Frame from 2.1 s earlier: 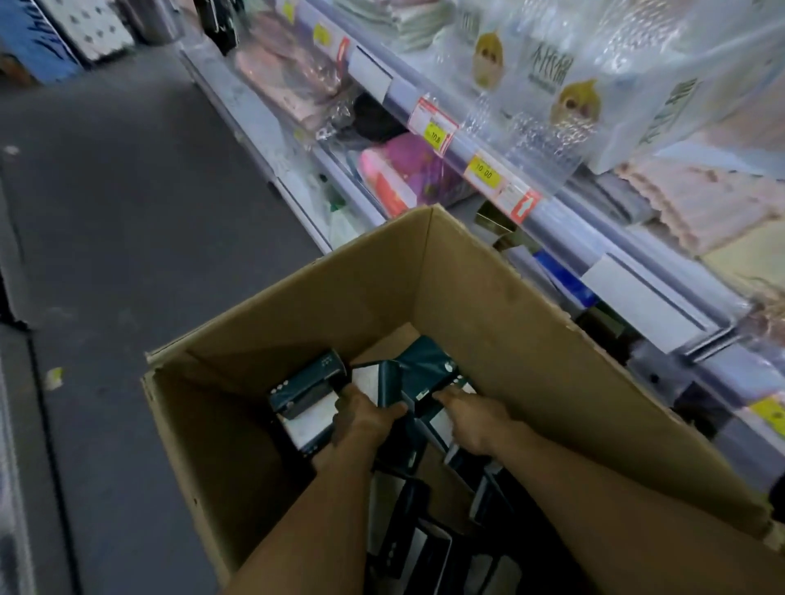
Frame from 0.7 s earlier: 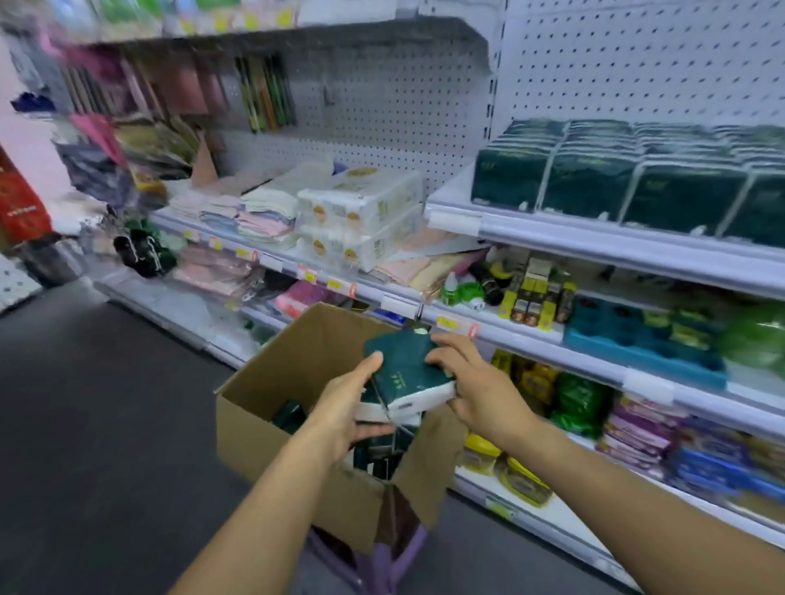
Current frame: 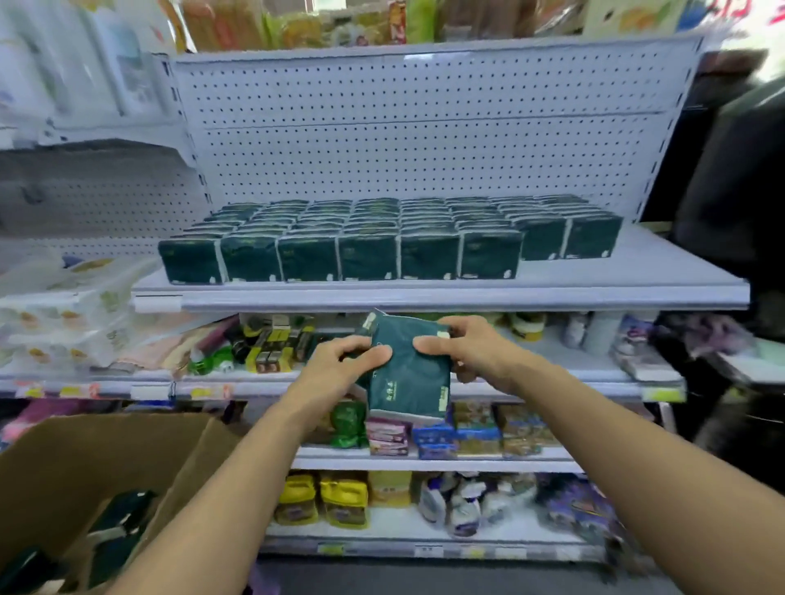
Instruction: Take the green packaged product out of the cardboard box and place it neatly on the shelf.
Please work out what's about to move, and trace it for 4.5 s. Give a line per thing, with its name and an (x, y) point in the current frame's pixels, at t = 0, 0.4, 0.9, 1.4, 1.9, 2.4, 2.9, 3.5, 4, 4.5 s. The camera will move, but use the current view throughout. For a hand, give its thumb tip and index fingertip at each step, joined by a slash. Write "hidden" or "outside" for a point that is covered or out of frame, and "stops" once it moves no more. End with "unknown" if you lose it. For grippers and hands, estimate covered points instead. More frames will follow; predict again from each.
green tissue pack: (410, 368) (608, 265) (570, 246) (543, 244) stops
green tissue pack: (368, 343) (503, 305) (518, 279) (511, 276) (552, 278) (596, 261) (612, 251) (595, 247) stops
left hand: (388, 347)/(390, 349) (505, 300)/(499, 272) (527, 276)/(501, 261) (509, 270)/(498, 256) (556, 254)/(527, 239) (583, 261)/(581, 249) (561, 248)/(553, 213) (532, 254)/(538, 219) (572, 269)/(549, 235) (382, 373)/(360, 334)
right hand: (412, 345)/(421, 349) (621, 266)/(630, 272) (582, 249)/(598, 247) (555, 252)/(567, 248) (561, 273)/(557, 265) (609, 259)/(607, 231) (623, 250)/(626, 243) (605, 243)/(622, 233) (615, 259)/(620, 231) (430, 354)/(424, 324)

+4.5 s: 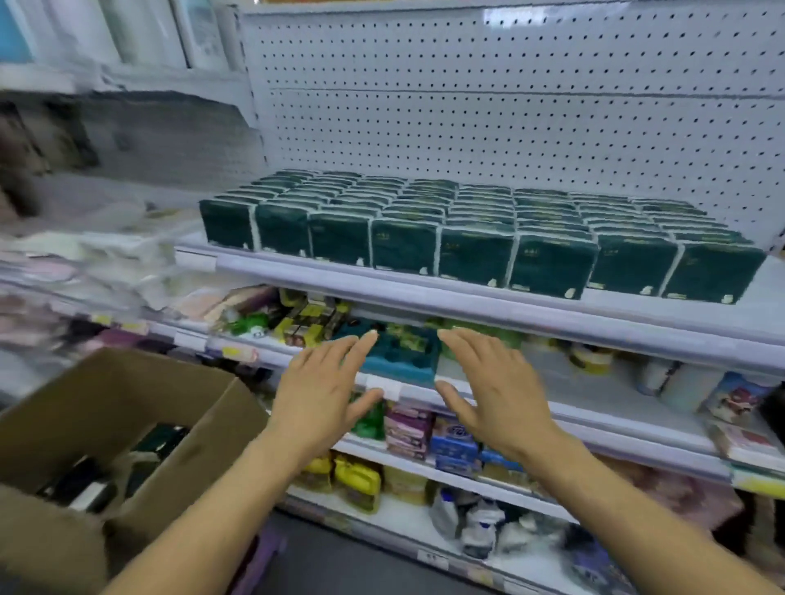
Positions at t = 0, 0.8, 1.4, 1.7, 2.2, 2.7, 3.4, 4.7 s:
green tissue pack: hidden (140, 420) (205, 462) (213, 472) (186, 447) (117, 421) (371, 399) (632, 276)
green tissue pack: hidden (73, 439) (148, 470) (156, 476) (121, 458) (33, 439) (277, 390) (564, 299)
left hand: (383, 387)/(370, 335) (60, 412)/(55, 399) (132, 458)/(119, 467) (156, 467)/(131, 486) (123, 458)/(107, 470) (38, 440)/(30, 438) (283, 405)/(278, 384) (573, 298)/(550, 279)
right hand: (441, 379)/(446, 339) (137, 388)/(133, 371) (202, 441)/(191, 438) (216, 447)/(203, 449) (179, 434)/(182, 425) (122, 399)/(144, 411) (388, 392)/(401, 395) (663, 279)/(685, 273)

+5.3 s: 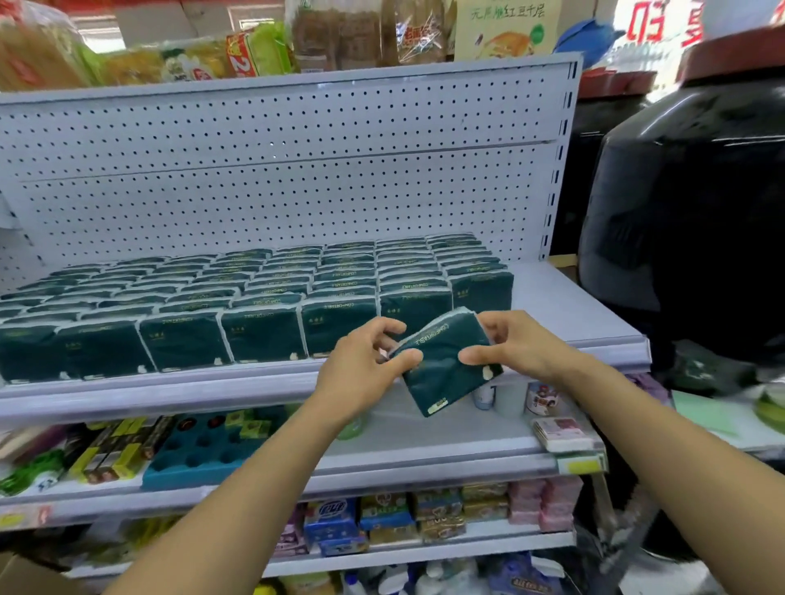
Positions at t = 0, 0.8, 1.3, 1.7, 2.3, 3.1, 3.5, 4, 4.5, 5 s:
green tissue pack: (446, 361) (487, 307) stops
left hand: (422, 352)/(408, 331) (418, 325)/(413, 277) (422, 326)/(404, 267) (273, 482)/(236, 413) outside outside outside outside outside outside
right hand: (461, 354)/(455, 339) (498, 309)/(513, 296) (484, 313)/(500, 274) (322, 440)/(321, 386) outside outside outside outside outside outside

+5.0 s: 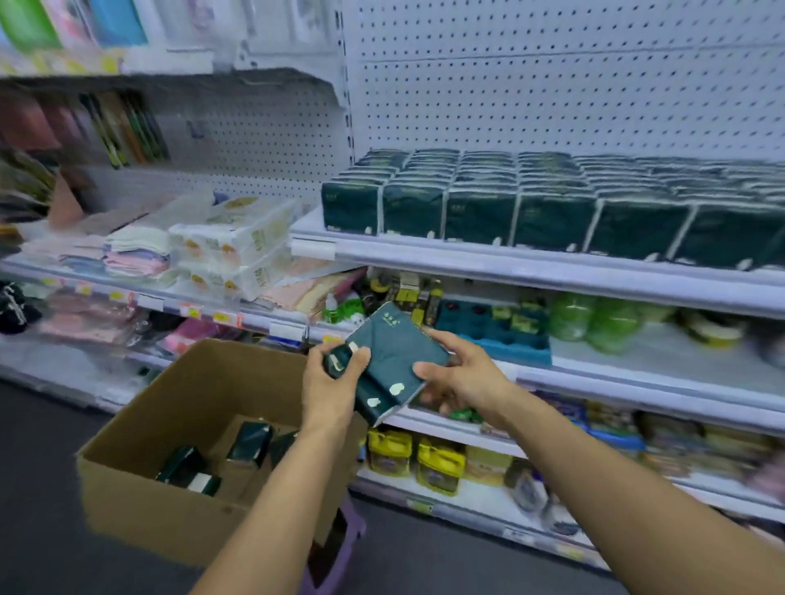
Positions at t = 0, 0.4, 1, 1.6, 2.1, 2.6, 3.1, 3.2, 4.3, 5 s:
green tissue pack: (399, 352) (677, 314) outside outside stops
green tissue pack: (364, 388) (622, 351) outside outside outside outside outside stops
left hand: (365, 346)/(345, 344) (591, 328)/(569, 308) (759, 286)/(732, 270) (777, 265)/(748, 246) outside outside outside outside (203, 388)/(181, 363) (234, 436)/(218, 442)
right hand: (412, 367)/(418, 334) (735, 331)/(744, 306) outside outside outside outside outside outside (276, 356)/(269, 329) (276, 432)/(269, 420)

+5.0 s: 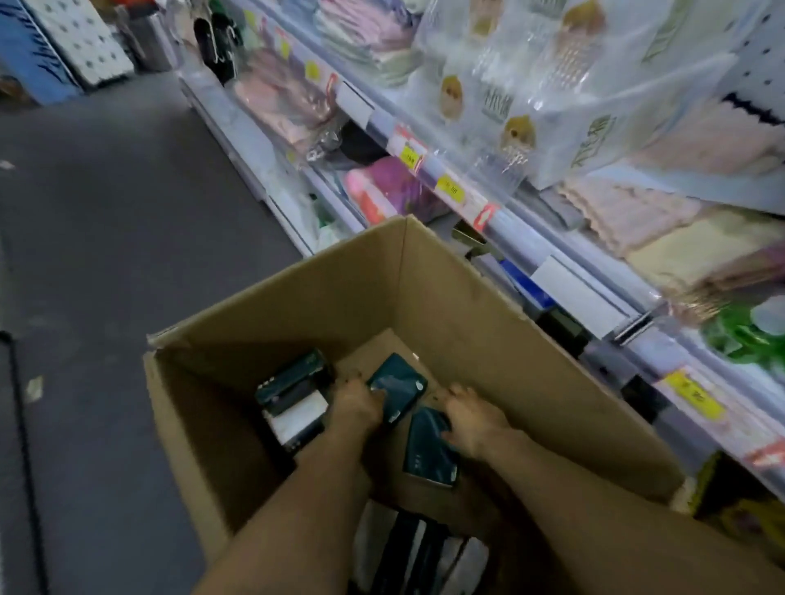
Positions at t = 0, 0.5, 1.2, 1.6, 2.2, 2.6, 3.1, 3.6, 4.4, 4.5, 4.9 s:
green tissue pack: (430, 445) (427, 457) (558, 588) hidden hidden hidden hidden hidden hidden hidden hidden
green tissue pack: (396, 386) (396, 394) (411, 449) hidden hidden hidden hidden hidden hidden hidden hidden
left hand: (379, 386)/(355, 374) (395, 418)/(366, 389) (422, 462)/(396, 455) unknown
right hand: (440, 427)/(434, 392) (442, 450)/(442, 414) (582, 511)/(609, 547) unknown

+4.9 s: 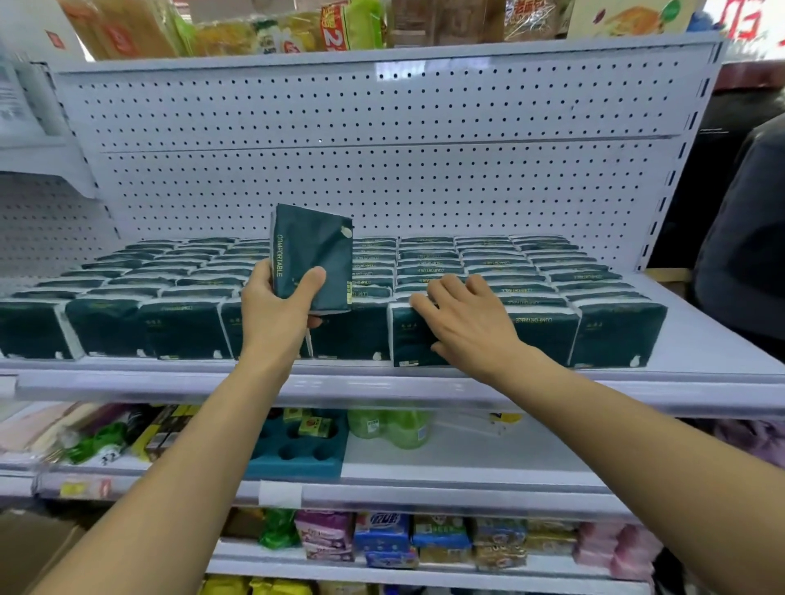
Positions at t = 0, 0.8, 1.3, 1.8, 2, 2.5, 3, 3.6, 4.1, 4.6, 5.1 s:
green tissue pack: (312, 258) (311, 276) (324, 337) (331, 329) (335, 331) (325, 335) (325, 335) hidden hidden hidden hidden
left hand: (315, 265)/(300, 263) (316, 290)/(307, 278) (314, 348)/(302, 309) (277, 335)/(277, 287) (282, 334)/(280, 287) (307, 347)/(288, 298) (192, 415)/(173, 348) outside outside outside outside
right hand: (451, 350)/(436, 309) (390, 334)/(384, 290) (338, 327)/(343, 296) (338, 326)/(354, 301) (364, 343)/(356, 313) (342, 356)/(335, 298) (228, 405)/(234, 351) outside outside outside outside

